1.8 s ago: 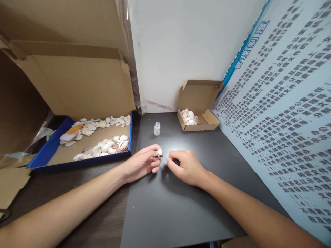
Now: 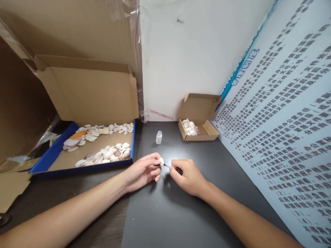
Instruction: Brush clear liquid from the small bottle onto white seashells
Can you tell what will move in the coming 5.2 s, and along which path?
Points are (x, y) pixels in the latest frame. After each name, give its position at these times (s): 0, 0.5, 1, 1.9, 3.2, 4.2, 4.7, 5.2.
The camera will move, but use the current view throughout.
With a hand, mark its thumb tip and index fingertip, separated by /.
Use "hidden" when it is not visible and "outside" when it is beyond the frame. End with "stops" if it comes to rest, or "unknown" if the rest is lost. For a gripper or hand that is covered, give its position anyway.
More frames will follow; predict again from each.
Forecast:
right hand: (171, 169)/(179, 175) (170, 169)/(179, 176) (171, 170)/(178, 176) (170, 170)/(179, 176) (171, 164)/(180, 171) (172, 165)/(181, 173) (168, 172)/(177, 180) (167, 172)/(173, 182)

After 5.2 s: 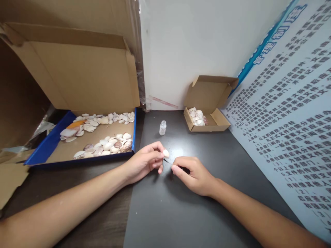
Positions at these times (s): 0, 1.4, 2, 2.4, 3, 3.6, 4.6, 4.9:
small brush with black cap handle: (176, 167) (181, 162) stops
right hand: (172, 167)/(178, 177) (177, 163)/(191, 171) (178, 163)/(190, 173) (176, 164)/(183, 175) (176, 162)/(186, 172) (176, 163)/(186, 173) (177, 162)/(186, 172) (176, 164)/(183, 174)

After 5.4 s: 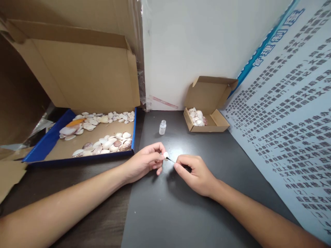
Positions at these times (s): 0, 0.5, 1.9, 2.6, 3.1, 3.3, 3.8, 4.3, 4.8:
right hand: (175, 165)/(185, 174) (176, 164)/(187, 171) (176, 166)/(185, 174) (173, 164)/(179, 174) (175, 164)/(180, 174) (175, 165)/(180, 175) (173, 163)/(178, 173) (176, 164)/(181, 174) (174, 165)/(180, 176)

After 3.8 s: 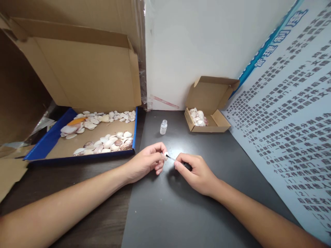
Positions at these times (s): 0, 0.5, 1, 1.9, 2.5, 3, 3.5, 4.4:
right hand: (175, 163)/(179, 172) (177, 164)/(182, 174) (176, 165)/(182, 176) (175, 166)/(179, 177) (177, 165)/(189, 175) (176, 167)/(189, 176) (175, 167)/(187, 178) (176, 163)/(189, 173)

